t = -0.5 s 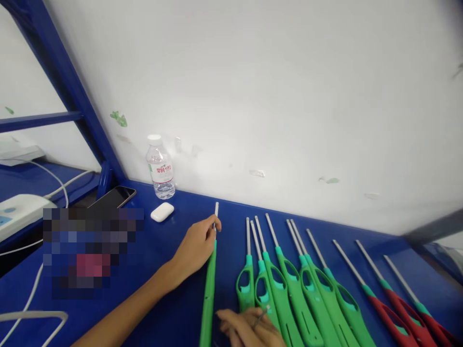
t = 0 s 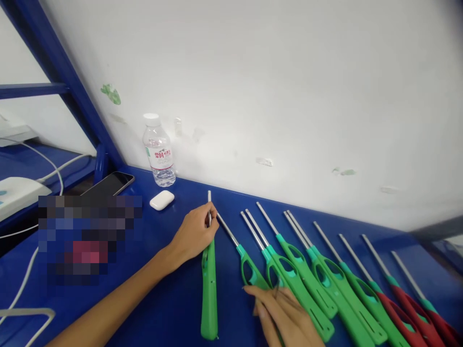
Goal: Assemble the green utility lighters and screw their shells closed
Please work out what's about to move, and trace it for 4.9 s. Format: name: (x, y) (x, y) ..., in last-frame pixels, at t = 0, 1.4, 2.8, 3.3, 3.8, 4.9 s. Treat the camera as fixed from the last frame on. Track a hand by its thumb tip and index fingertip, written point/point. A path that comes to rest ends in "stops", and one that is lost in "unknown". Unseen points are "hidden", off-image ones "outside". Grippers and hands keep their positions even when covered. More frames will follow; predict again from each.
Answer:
green utility lighter: (209, 275) (259, 264) (180, 282) (194, 279) (220, 298) (210, 282)
green utility lighter: hidden (267, 289) (260, 274) (280, 274) (272, 259) (272, 259)
screwdriver with clear and red handle: hidden (248, 318) (248, 318) (248, 318) (248, 318) (256, 285)
left hand: (224, 218)/(220, 210) (229, 254)/(221, 249) (158, 280)/(163, 279) (166, 281)/(171, 279) (188, 297)/(192, 282) (185, 288)/(188, 272)

